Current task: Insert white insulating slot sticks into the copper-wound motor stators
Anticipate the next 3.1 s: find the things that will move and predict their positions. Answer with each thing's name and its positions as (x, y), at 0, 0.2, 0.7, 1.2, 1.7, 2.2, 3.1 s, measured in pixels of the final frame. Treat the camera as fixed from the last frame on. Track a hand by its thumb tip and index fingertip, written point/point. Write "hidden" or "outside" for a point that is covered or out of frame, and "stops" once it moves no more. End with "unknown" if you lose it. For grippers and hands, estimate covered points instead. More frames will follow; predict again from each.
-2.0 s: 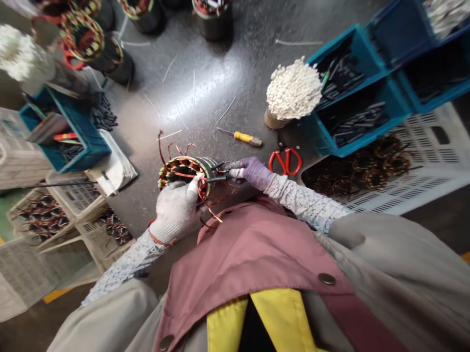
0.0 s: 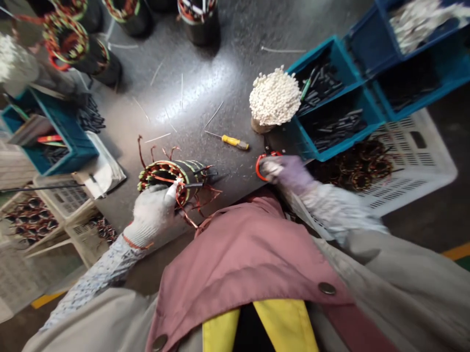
copper-wound motor stator: (164, 184) (164, 184) (160, 189) (162, 186) (156, 191) stops
copper-wound motor stator: (187, 176) (186, 176) (180, 179) (182, 174) (177, 179) (176, 179) (179, 178)
copper-wound motor stator: (197, 173) (195, 173) (191, 171) (193, 168) (188, 171) (187, 171) (191, 173)
copper-wound motor stator: (204, 172) (203, 172) (202, 168) (203, 163) (198, 166) (197, 166) (201, 169)
left hand: (189, 201)/(178, 183) (188, 202)/(179, 187) (181, 208)/(173, 203) (179, 206)/(176, 201) (166, 208)/(166, 205) (172, 213)/(165, 206) (183, 207)/(172, 197)
right hand: (262, 162)/(263, 163) (212, 166)/(222, 172) (217, 170)/(212, 170) (208, 175)/(203, 172) (200, 166)/(200, 177) (203, 175)/(203, 179) (211, 170)/(217, 176)

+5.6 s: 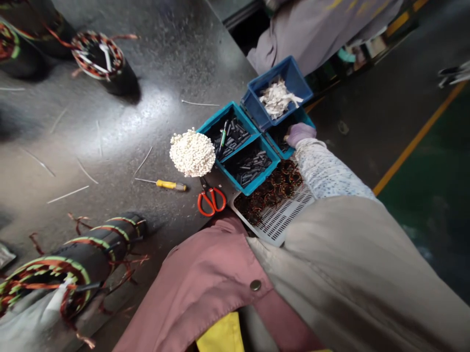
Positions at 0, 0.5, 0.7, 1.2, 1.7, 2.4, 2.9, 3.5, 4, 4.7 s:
copper-wound motor stator: hidden (67, 277) (66, 272) (66, 274) (66, 275) (71, 275) (36, 307) (88, 273) (75, 277) (74, 273)

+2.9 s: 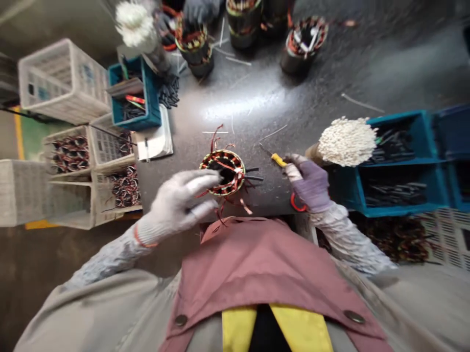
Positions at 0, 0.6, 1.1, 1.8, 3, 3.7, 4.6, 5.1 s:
copper-wound motor stator: (222, 172) (231, 178) (224, 175) stops
left hand: (217, 196)/(220, 174) (234, 168)/(246, 155) (222, 172)/(250, 149) (220, 153)/(228, 142) (236, 183)/(237, 179) (230, 201)/(228, 192) (217, 159)/(218, 175) (229, 174)/(227, 173)
right hand: (283, 163)/(276, 156) (246, 168)/(245, 166) (243, 172)/(243, 169) (245, 170)/(242, 168) (243, 177)/(234, 173) (240, 178)/(232, 174) (241, 183)/(233, 173) (242, 142)/(232, 147)

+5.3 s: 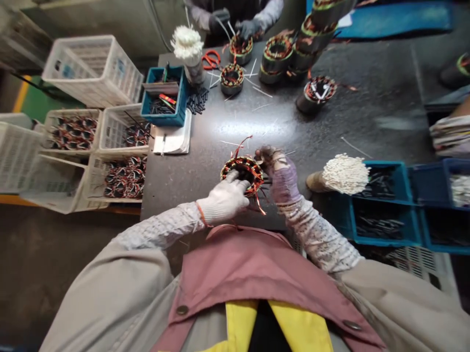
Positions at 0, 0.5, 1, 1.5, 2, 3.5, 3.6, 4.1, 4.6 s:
copper-wound motor stator: (242, 176) (214, 165) (203, 174) stops
copper-wound motor stator: hidden (236, 181) (239, 178) (245, 180) (241, 180) (252, 182) (246, 181) (225, 167) (201, 165)
left hand: (246, 205)/(243, 202) (219, 175)/(223, 178) (216, 187)/(215, 186) (238, 169)/(236, 171) (236, 173)/(239, 178) (255, 182)/(253, 189) (255, 196)/(249, 198) (230, 182)/(235, 187) (214, 183)/(212, 181)
right hand: (273, 148)/(258, 152) (265, 165)/(263, 159) (243, 174)/(243, 176) (253, 179)/(244, 173) (242, 194)/(236, 193) (260, 182)/(253, 173) (270, 171)/(256, 164) (272, 160)/(263, 160) (247, 184)/(248, 182)

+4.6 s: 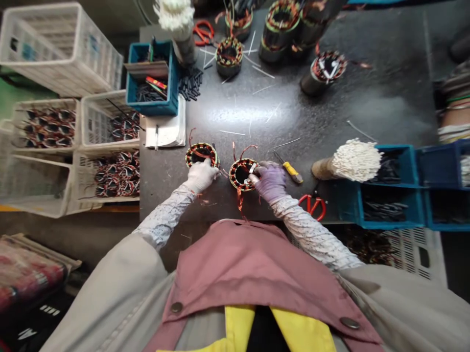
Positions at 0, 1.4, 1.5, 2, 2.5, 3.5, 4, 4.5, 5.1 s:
copper-wound motor stator: (201, 159) (212, 156) stops
copper-wound motor stator: (244, 175) (245, 174) (246, 175) (244, 174) (262, 181) (211, 140) (200, 146) stops
right hand: (251, 176)/(252, 173) (248, 193)/(247, 173) (249, 191)/(247, 173) (250, 189)/(247, 171) unknown

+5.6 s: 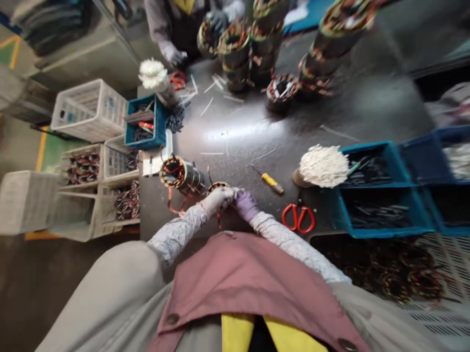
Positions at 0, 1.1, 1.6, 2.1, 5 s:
copper-wound motor stator: (220, 195) (222, 196) (220, 200) (219, 202) (155, 169)
stack of copper-wound stators: (330, 47) (330, 47) (330, 47) (330, 47) (229, 180)
left hand: (231, 190)/(229, 196) (232, 190)/(232, 196) (224, 198)/(226, 195) (233, 221)/(234, 218) (230, 177)/(228, 175)

